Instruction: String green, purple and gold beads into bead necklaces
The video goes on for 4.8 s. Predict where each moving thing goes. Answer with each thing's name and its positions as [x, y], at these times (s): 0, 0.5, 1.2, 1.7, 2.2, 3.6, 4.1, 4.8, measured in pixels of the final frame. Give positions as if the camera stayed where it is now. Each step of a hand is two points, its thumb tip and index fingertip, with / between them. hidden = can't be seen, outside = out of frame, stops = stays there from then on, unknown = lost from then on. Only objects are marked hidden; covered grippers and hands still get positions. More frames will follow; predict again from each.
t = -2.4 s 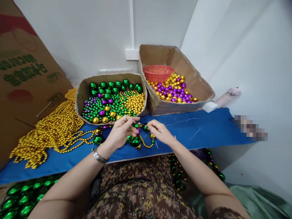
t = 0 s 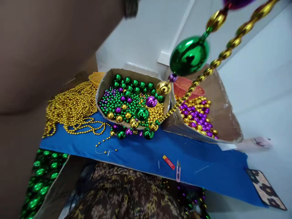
green, purple and gold bead necklace: hidden hidden [143, 132] [144, 138] [145, 138] [146, 145] [143, 144] [138, 145]

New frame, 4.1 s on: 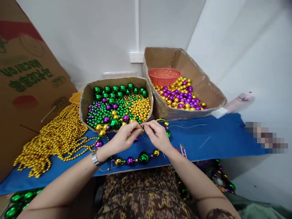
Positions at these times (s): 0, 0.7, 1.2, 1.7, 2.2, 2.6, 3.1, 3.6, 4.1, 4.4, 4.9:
green, purple and gold bead necklace: [131, 140] [127, 143] [127, 144] [127, 143] [127, 144] [128, 143] [127, 144] [128, 143] stops
left hand: [142, 129]/[140, 134] [133, 128]/[133, 133] [131, 142]/[129, 140] [126, 139]/[127, 140] [126, 143]/[132, 136] [128, 142]/[132, 136] [125, 138]/[126, 141] [121, 138]/[120, 144] [129, 133]/[133, 133] [133, 133]/[133, 136] [131, 132]/[131, 135]
right hand: [144, 125]/[141, 127] [141, 126]/[142, 129] [138, 135]/[138, 137] [131, 135]/[132, 138] [132, 140]/[134, 144] [135, 139]/[136, 143] [135, 134]/[138, 137] [144, 125]/[147, 130] [142, 131]/[140, 133] [135, 126]/[131, 124] [135, 138]/[133, 140]

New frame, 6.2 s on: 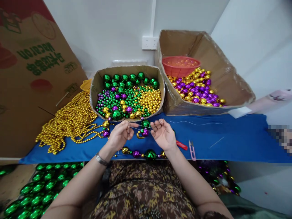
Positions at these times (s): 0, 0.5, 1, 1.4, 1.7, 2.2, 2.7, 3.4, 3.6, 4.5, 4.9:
pink thread snips: [192, 150] [192, 150] [192, 150] [192, 150] [192, 150] [192, 150] [192, 150] [192, 150] [193, 147] [162, 127] [162, 127]
left hand: [130, 123]/[129, 129] [133, 127]/[130, 132] [142, 122]/[142, 126] [143, 124]/[144, 122] [149, 132]/[149, 126] [157, 135]/[158, 131] [157, 133]/[156, 125] [154, 133]/[154, 125] [154, 133]/[154, 125] [155, 135]/[157, 125] [155, 136]/[157, 127]
right hand: [162, 119]/[161, 123] [155, 125]/[157, 129] [147, 123]/[145, 126] [143, 123]/[143, 129] [154, 105]/[153, 112] [168, 110]/[165, 114] [191, 146]/[193, 142] [193, 145]/[194, 142] [190, 148]/[192, 143] [157, 132]/[155, 133] [157, 132]/[154, 133]

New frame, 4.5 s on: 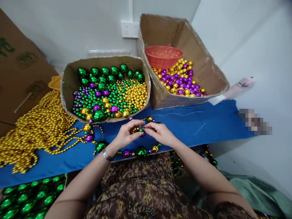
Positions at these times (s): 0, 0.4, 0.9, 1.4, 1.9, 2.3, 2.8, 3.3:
red lighter with yellow top: [170, 137] [170, 137] [170, 137] [171, 134] [159, 126] [143, 126] [144, 125] [145, 123]
pink thread snips: [146, 128] [146, 129] [174, 128] [178, 132] stops
left hand: [143, 133]/[144, 123] [143, 134]/[145, 124] [138, 128]/[137, 114] [138, 129]/[138, 114] [141, 132]/[142, 118] stops
right hand: [145, 130]/[143, 130] [145, 130]/[143, 131] [173, 128]/[173, 126] [170, 136]/[169, 132] [158, 127]/[154, 125] [142, 125]/[144, 128] [140, 122]/[143, 128] [141, 125]/[145, 124]

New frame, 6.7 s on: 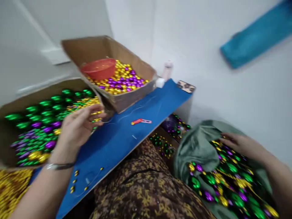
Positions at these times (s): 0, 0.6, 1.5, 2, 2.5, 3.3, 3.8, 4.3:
length of thin white thread: [107, 120] [75, 141] [98, 142] [98, 142] [98, 142] [98, 142] [108, 137] [96, 137]
left hand: [91, 107]/[100, 106] [33, 149]/[56, 138] [95, 180]/[95, 179] [96, 176]/[98, 178] [92, 179]/[96, 178] [94, 157]/[97, 161] [84, 148]/[88, 148] [94, 147]/[98, 147]
right hand: [215, 127]/[220, 133] [92, 142]/[85, 135] [106, 166]/[106, 165] [106, 169]/[106, 170] [104, 169]/[106, 169] [99, 150]/[100, 152] [115, 147]/[116, 146] [106, 140]/[108, 142]

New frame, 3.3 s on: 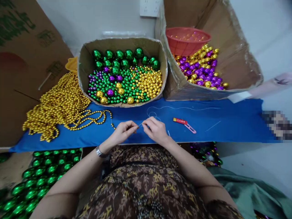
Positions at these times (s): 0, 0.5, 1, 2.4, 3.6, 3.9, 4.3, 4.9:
strand of small gold beads: hidden [99, 114] [92, 115] [78, 117] hidden [63, 123] hidden [67, 124]
left hand: [139, 127]/[138, 130] [138, 114]/[138, 116] [142, 118]/[142, 119] [140, 119]/[139, 122] [142, 124]/[141, 127] [140, 121]/[140, 123] [140, 124]/[143, 123] [139, 120]/[141, 121]
right hand: [144, 123]/[142, 124] [150, 127]/[150, 126] [152, 118]/[151, 120] [150, 115]/[148, 119] [142, 121]/[140, 120] [142, 124]/[140, 121] [142, 122]/[141, 122] [159, 111]/[158, 113]

